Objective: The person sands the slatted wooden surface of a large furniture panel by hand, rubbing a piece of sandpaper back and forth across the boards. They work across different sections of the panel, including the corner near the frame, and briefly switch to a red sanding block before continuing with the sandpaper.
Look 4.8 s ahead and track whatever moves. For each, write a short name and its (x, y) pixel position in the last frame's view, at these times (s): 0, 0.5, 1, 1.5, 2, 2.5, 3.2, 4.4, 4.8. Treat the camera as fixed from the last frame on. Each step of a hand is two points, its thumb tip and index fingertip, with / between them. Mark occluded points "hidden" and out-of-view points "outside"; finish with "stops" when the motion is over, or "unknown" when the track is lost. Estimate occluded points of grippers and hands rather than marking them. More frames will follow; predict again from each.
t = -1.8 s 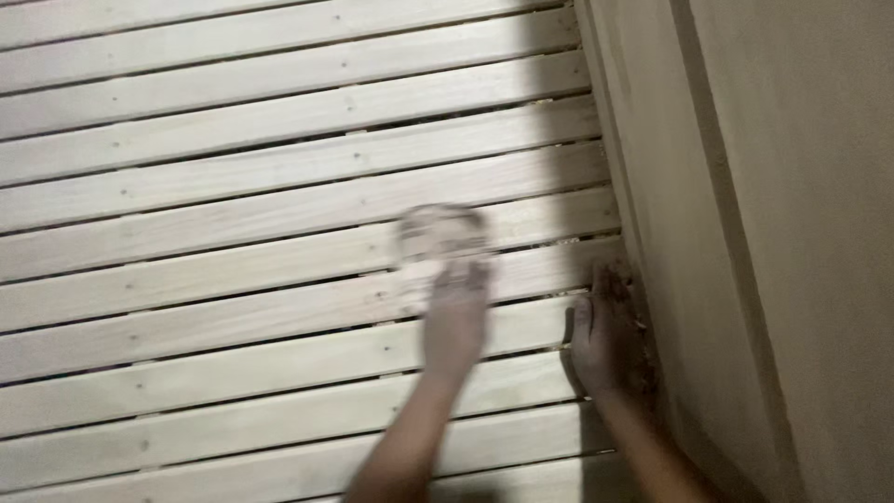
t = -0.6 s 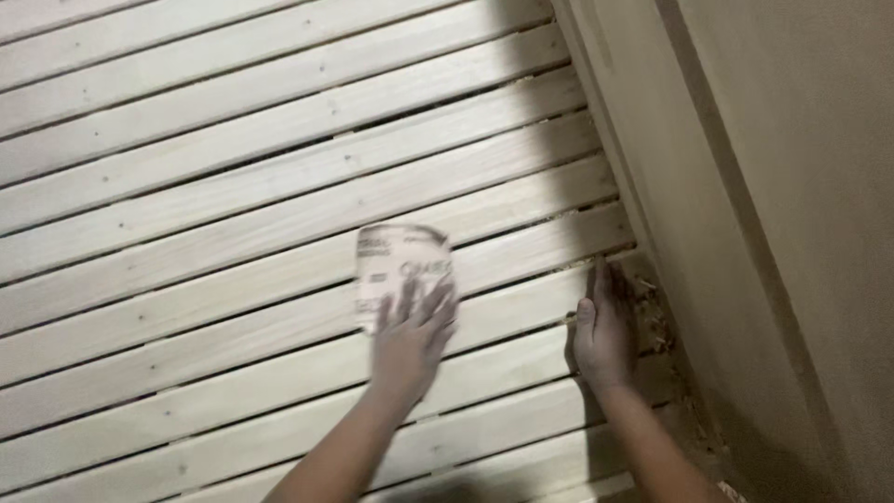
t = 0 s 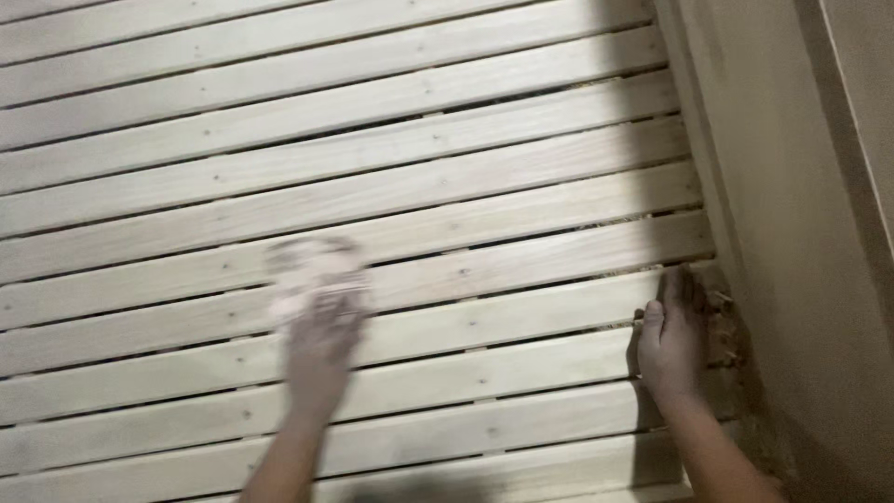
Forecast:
sandpaper sheet with printed backing: (319, 282) (429, 256) (383, 250) (361, 247) (380, 236) (401, 230) (392, 253) (467, 241) (450, 246)
left hand: (360, 329)/(370, 307) (457, 304)/(472, 267) (415, 292)/(417, 263) (408, 289)/(417, 268) (422, 299)/(433, 275) (435, 293)/(446, 270) (419, 320)/(431, 298) (471, 312)/(489, 293) (474, 312)/(488, 289)
right hand: (651, 303)/(673, 272) (539, 285)/(545, 252) (517, 278)/(527, 243) (515, 281)/(525, 246) (516, 281)/(527, 245) (513, 281)/(524, 246) (515, 280)/(524, 244) (519, 277)/(528, 243) (520, 276)/(533, 240)

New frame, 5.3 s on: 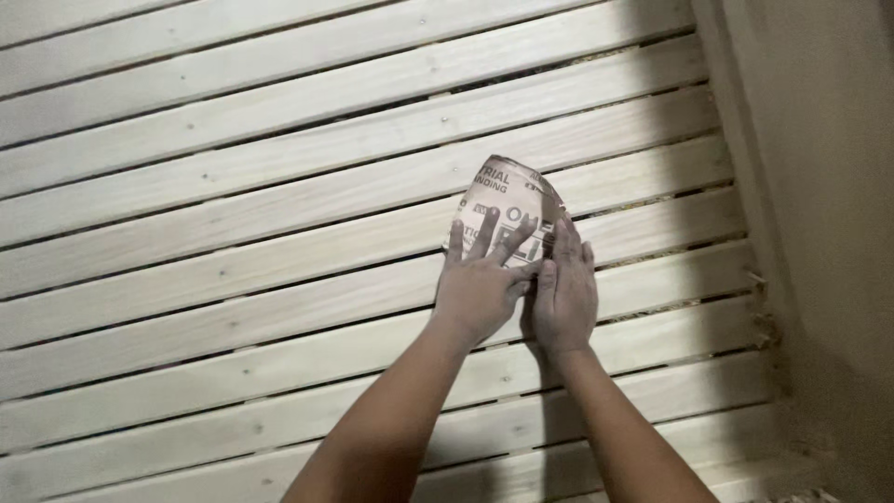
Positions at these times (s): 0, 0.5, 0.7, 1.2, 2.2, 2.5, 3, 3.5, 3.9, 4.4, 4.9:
sandpaper sheet with printed backing: (503, 214) (489, 207) (398, 227) (487, 132) (145, 242) (380, 136) outside (11, 214) (267, 115) (296, 109) (274, 119)
left hand: (519, 293)/(536, 267) (513, 278)/(525, 255) (414, 291)/(424, 251) (537, 165)/(543, 145) (226, 225)/(212, 222) (441, 150)/(433, 120) (46, 258)/(55, 252) (82, 223)/(64, 197) (307, 148)/(302, 112) (331, 145)/(328, 112) (320, 130)/(320, 114)
right hand: (546, 262)/(558, 221) (548, 261)/(564, 220) (546, 263)/(562, 221) (531, 288)/(542, 248) (472, 150)/(483, 109) (483, 146)/(494, 109) (497, 128)/(525, 88) (323, 182)/(330, 137) (328, 178)/(361, 133) (321, 185)/(353, 138) (325, 181)/(352, 139)

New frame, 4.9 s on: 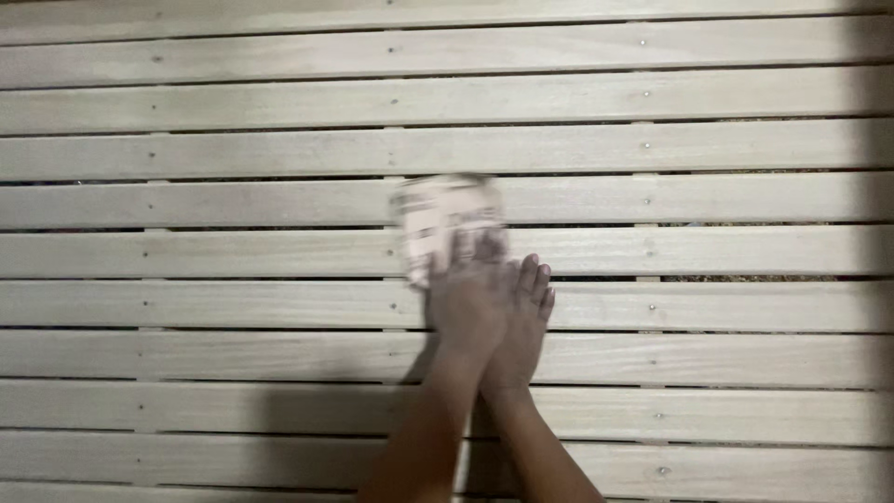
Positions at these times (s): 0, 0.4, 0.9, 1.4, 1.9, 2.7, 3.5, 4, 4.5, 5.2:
sandpaper sheet with printed backing: (450, 228) (188, 284) (255, 240) (356, 236) (316, 241) (434, 200) (371, 216) (161, 361) (161, 398) (541, 411)
left hand: (499, 255)/(491, 228) (250, 261)/(239, 255) (292, 275)/(302, 245) (385, 285)/(391, 258) (344, 282)/(342, 258) (445, 250)/(454, 221) (394, 279)/(411, 249) (191, 403)/(208, 376) (206, 453)/(226, 409) (556, 493)/(577, 468)
right hand: (483, 298)/(518, 261) (490, 298)/(522, 264) (510, 294)/(542, 262) (456, 291)/(498, 259) (433, 305)/(471, 274) (427, 323)/(455, 286) (425, 309)/(463, 279) (366, 415)/(401, 372) (505, 461)/(534, 423) (643, 473)/(679, 445)

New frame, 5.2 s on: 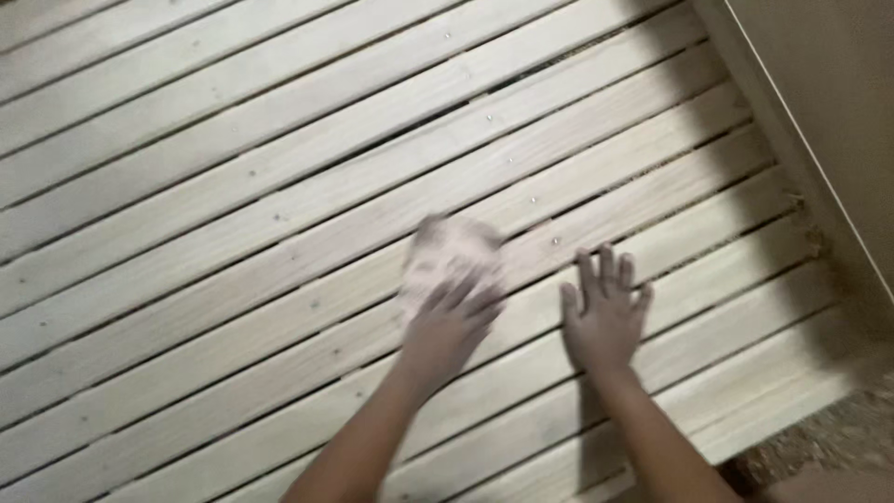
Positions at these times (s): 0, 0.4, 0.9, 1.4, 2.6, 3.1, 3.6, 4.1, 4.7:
sandpaper sheet with printed backing: (453, 271) (493, 241) (489, 249) (462, 264) (562, 232) (547, 249) (558, 272) (502, 279) (459, 288)
left hand: (491, 327)/(502, 302) (535, 293)/(541, 267) (524, 304)/(531, 276) (499, 317)/(507, 291) (294, 326)/(287, 298) (300, 326)/(291, 298) (300, 325)/(293, 296) (304, 318)/(297, 289) (310, 316)/(299, 286)
right hand: (561, 287)/(579, 252) (574, 290)/(597, 252) (576, 291)/(599, 253) (573, 294)/(594, 255) (599, 203)/(608, 169) (491, 282)/(499, 237) (498, 282)/(506, 241) (453, 303)/(454, 265) (430, 330)/(420, 296)

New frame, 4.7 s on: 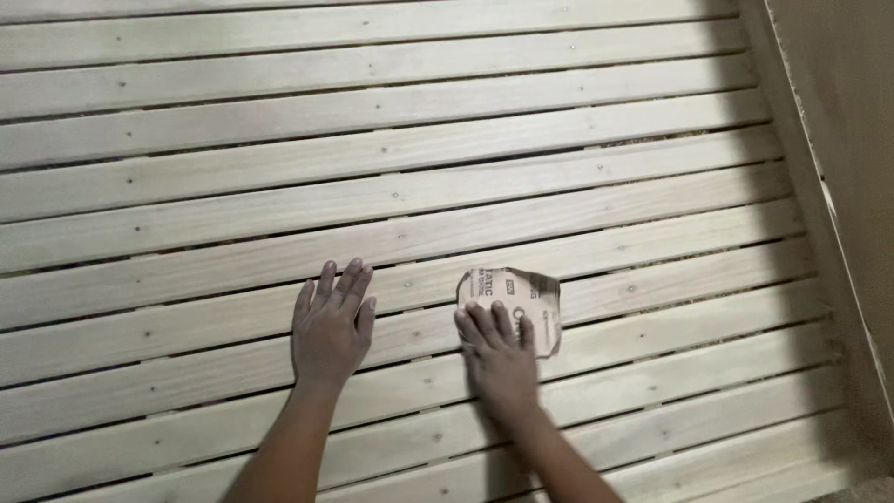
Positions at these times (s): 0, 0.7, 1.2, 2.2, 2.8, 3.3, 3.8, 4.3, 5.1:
sandpaper sheet with printed backing: (510, 310) (570, 303) (526, 306) (519, 343) (633, 352) (648, 355) (625, 371) (640, 367) (455, 416)
left hand: (371, 298)/(367, 267) (372, 298)/(368, 266) (370, 298)/(368, 267) (323, 359)/(324, 325) (326, 355)/(327, 322) (323, 354)/(325, 321) stops
right hand: (473, 342)/(470, 308) (524, 319)/(528, 281) (489, 329)/(486, 294) (488, 369)/(484, 339) (589, 365)/(593, 327) (591, 371)/(596, 338) (573, 388)/(581, 358) (594, 392)/(595, 360) (449, 465)/(453, 430)

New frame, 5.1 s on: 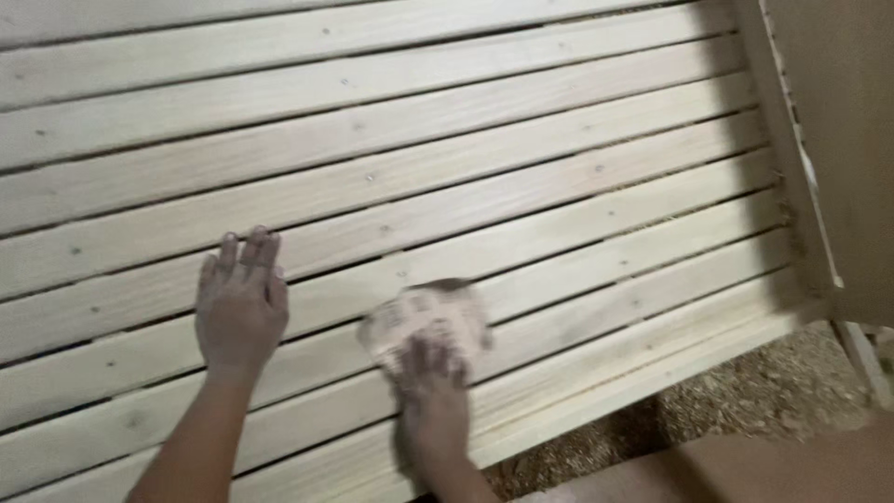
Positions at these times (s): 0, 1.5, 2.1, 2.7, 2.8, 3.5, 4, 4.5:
sandpaper sheet with printed backing: (426, 333) (614, 223) (501, 240) (469, 215) (385, 225) (227, 262) (212, 271) (337, 243)
left hand: (276, 269)/(272, 237) (251, 314)/(243, 276) (113, 372)/(105, 325) (123, 339)/(110, 293) (125, 337)/(112, 291) (118, 345)/(109, 301) stops
right hand: (424, 377)/(425, 346) (562, 232)/(567, 201) (453, 269)/(448, 252) (399, 224)/(406, 185) (322, 250)/(323, 206) (185, 298)/(196, 289) (155, 300)/(157, 275) (275, 270)/(277, 236)

